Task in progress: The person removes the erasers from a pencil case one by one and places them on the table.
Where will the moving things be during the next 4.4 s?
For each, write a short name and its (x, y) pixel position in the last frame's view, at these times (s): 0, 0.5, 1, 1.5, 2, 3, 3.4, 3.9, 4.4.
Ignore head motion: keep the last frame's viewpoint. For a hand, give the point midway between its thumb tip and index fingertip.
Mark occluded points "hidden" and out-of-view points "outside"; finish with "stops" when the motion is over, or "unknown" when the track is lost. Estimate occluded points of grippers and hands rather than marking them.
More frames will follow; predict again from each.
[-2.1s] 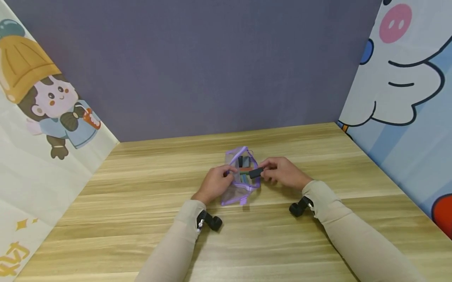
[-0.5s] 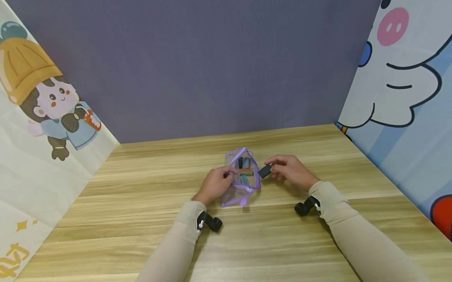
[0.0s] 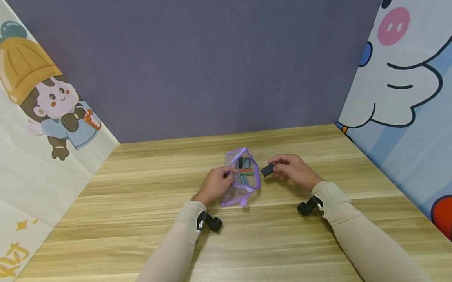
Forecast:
black rectangular eraser: (268, 170) (270, 169) (272, 168) (276, 166) (281, 164) (291, 158) (295, 156) (298, 157) (301, 157)
right hand: (274, 165) (277, 165) (280, 166) (285, 165) (290, 163) (300, 157) (304, 156) (307, 155) (309, 155)

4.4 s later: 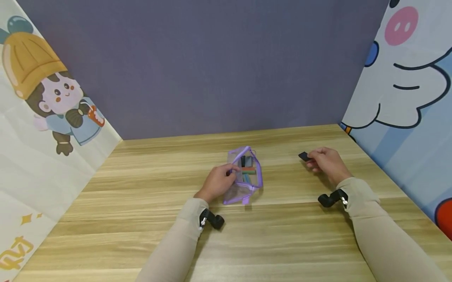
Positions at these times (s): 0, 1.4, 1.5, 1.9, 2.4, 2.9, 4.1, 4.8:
right hand: (313, 155) (314, 156) (314, 156) (314, 156) (317, 157) (316, 156) (286, 162) (266, 170)

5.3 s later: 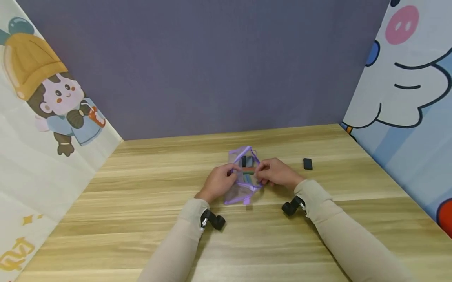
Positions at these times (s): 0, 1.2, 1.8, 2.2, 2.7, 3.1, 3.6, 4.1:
right hand: (258, 176) (253, 183) (253, 184) (253, 184) (255, 182) (254, 183) (258, 183) (258, 182)

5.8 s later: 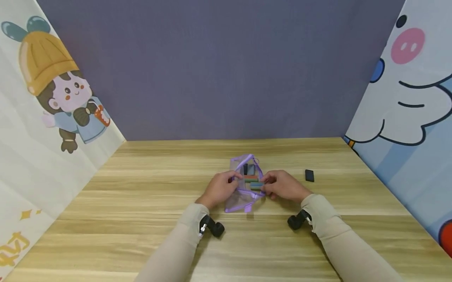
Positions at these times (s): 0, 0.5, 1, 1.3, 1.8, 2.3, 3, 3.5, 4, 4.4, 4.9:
gray-teal eraser: (256, 186) (257, 186) (257, 187) (258, 187) (259, 186) (259, 186) (260, 183) (260, 181) (261, 180) (262, 178) (265, 177)
right hand: (264, 187) (264, 186) (263, 186) (264, 183) (266, 181) (266, 180) (267, 178) (268, 180) (269, 179) (271, 178) (274, 178)

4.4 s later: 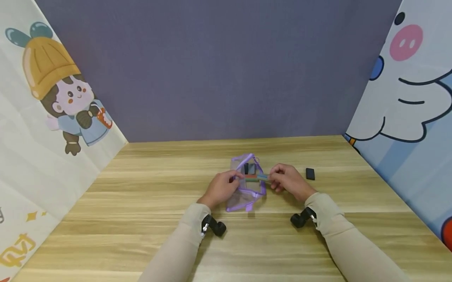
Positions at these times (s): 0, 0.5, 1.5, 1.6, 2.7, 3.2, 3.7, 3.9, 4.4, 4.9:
gray-teal eraser: (263, 177) (266, 176) (271, 176) (273, 175) (291, 172) (293, 173) (296, 175) (299, 176) (302, 178) (306, 180)
right hand: (272, 177) (275, 177) (280, 176) (281, 176) (301, 169) (303, 170) (306, 172) (309, 172) (310, 173) (312, 174)

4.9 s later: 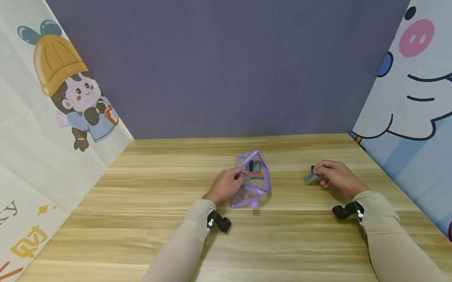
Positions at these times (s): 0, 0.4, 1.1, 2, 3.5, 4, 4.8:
right hand: (318, 172) (320, 171) (324, 170) (314, 167) (275, 167) (270, 170) (266, 172)

